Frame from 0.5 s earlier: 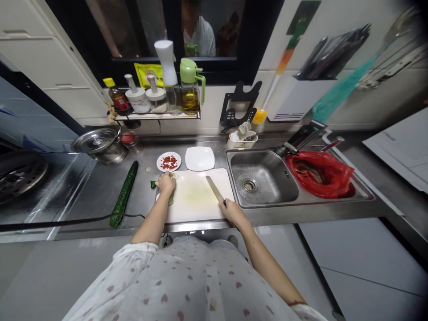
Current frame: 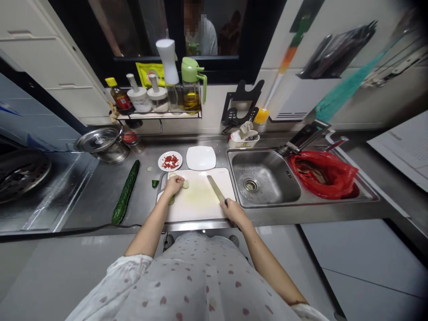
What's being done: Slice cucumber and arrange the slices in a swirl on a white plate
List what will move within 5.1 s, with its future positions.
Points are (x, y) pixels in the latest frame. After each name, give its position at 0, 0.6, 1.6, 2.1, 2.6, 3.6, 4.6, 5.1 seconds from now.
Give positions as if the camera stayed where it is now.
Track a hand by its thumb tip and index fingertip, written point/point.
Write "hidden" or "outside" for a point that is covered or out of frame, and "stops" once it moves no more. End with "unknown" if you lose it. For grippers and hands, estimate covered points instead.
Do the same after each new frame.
kitchen knife with black handle: (219, 193) (219, 193) (206, 206) (206, 208) (207, 208) (205, 205) (205, 200) (222, 191)
thin cucumber slice: (185, 185) (193, 193) stops
left hand: (182, 183)/(183, 180) (191, 189)/(194, 189) (187, 191)/(187, 187) stops
right hand: (222, 202)/(224, 205) (222, 202)/(225, 205) (211, 215)/(216, 216) (213, 217)/(217, 218) (213, 217)/(217, 219) (211, 214)/(214, 215) (214, 208)/(217, 206) (225, 201)/(229, 205)

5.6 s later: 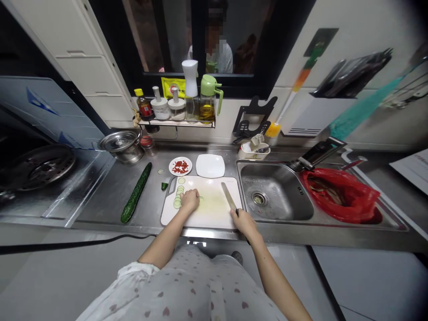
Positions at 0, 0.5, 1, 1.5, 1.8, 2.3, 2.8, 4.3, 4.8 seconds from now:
kitchen knife with black handle: (230, 201) (229, 200) (229, 199) (229, 199) (229, 199) (229, 200) (229, 200) (222, 201) (211, 209)
thin cucumber slice: (200, 200) (201, 207) (178, 204) (178, 205) (178, 205) (178, 205) (178, 205) hidden hidden
thin cucumber slice: (181, 181) (181, 181) (181, 181) (181, 181) (181, 181) (181, 181) (182, 180) (198, 195) (198, 195)
left hand: (196, 198)/(198, 197) (198, 208)/(199, 206) (176, 206)/(176, 204) (174, 207)/(175, 204) (176, 200)/(176, 198) (180, 183)/(181, 178) (178, 181)/(182, 177) (195, 191)/(193, 190) (194, 192)/(193, 190)
right hand: (232, 210)/(236, 214) (231, 210)/(235, 215) (231, 210)/(235, 215) (231, 210)/(235, 215) (231, 210)/(235, 215) (231, 211)/(235, 215) (231, 211)/(235, 215) (227, 214)/(229, 216) (217, 219)/(219, 220)

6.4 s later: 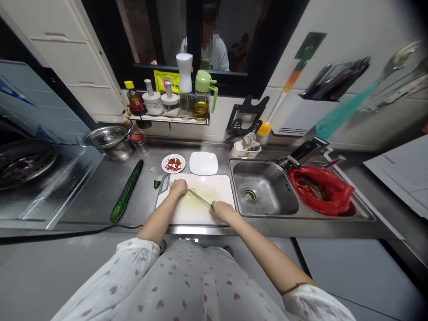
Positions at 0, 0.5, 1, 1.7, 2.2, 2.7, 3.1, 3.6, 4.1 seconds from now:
kitchen knife with black handle: (204, 201) (205, 199) (208, 202) (215, 207) (215, 207) (214, 207) (214, 206) (219, 202) (228, 200)
thin cucumber slice: (191, 192) (191, 192) (191, 192) (192, 191) (192, 195) (179, 207) (170, 209) stops
left hand: (187, 189)/(187, 188) (187, 189)/(187, 188) (187, 190)/(187, 188) (189, 191)/(189, 190) (190, 195)/(189, 195) (177, 207)/(175, 207) (167, 207)/(166, 207) stops
right hand: (212, 210)/(213, 208) (215, 205)/(215, 204) (215, 210)/(217, 208) (219, 218)/(222, 221) (218, 218)/(221, 221) (219, 217)/(221, 221) (219, 217)/(221, 221) (221, 212)/(224, 216) (228, 204)/(228, 208)

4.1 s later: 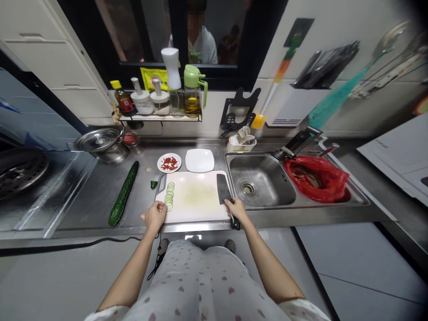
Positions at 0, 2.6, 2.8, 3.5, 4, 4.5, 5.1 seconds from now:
white square plate: (200, 160) (201, 159) (201, 161) (196, 183) (195, 187) stops
left hand: (165, 206)/(164, 205) (190, 168)/(189, 166) (187, 171)/(187, 169) (180, 196)/(179, 194) (180, 199)/(178, 196) stops
right hand: (226, 199)/(226, 203) (215, 169)/(215, 166) (215, 171)/(215, 167) (211, 194)/(212, 188) (211, 198)/(211, 192) stops

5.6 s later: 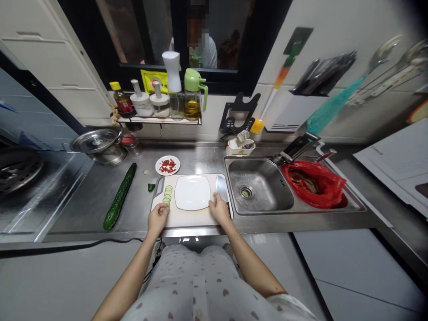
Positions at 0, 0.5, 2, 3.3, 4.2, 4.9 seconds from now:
thin cucumber slice: (167, 207) (165, 211) (189, 195) (190, 190) (190, 191) (191, 184)
left hand: (168, 208)/(166, 205) (163, 212)/(160, 212) (187, 192)/(184, 193) (188, 192)/(188, 186) (190, 191)/(189, 190) (190, 184)/(190, 183)
right hand: (212, 201)/(213, 194) (212, 203)/(211, 197) (193, 191)/(190, 193) (194, 193)/(193, 195) (195, 198)/(193, 194) (195, 190)/(193, 187)

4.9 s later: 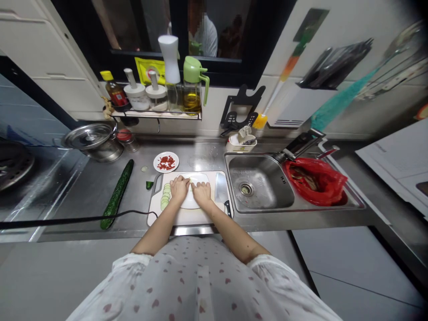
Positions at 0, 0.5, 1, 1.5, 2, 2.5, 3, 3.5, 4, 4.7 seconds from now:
thin cucumber slice: hidden hidden hidden hidden hidden hidden (167, 201) (164, 206) (169, 201) (182, 197)
left hand: (189, 182)/(190, 180) (190, 178)/(190, 176) (190, 178)/(190, 176) (190, 178)/(190, 176) (190, 178)/(190, 176) (180, 182)/(180, 179) (166, 200)/(163, 199) (165, 208)/(160, 208) (168, 201)/(166, 201) (182, 197)/(179, 197)
right hand: (195, 188)/(192, 184) (195, 184)/(193, 182) (195, 184)/(193, 180) (194, 184)/(195, 182) (195, 183)/(195, 183) (199, 186)/(198, 186) (200, 195)/(198, 192) (198, 194)/(196, 192) (196, 195)/(195, 190) (184, 196)/(182, 195)

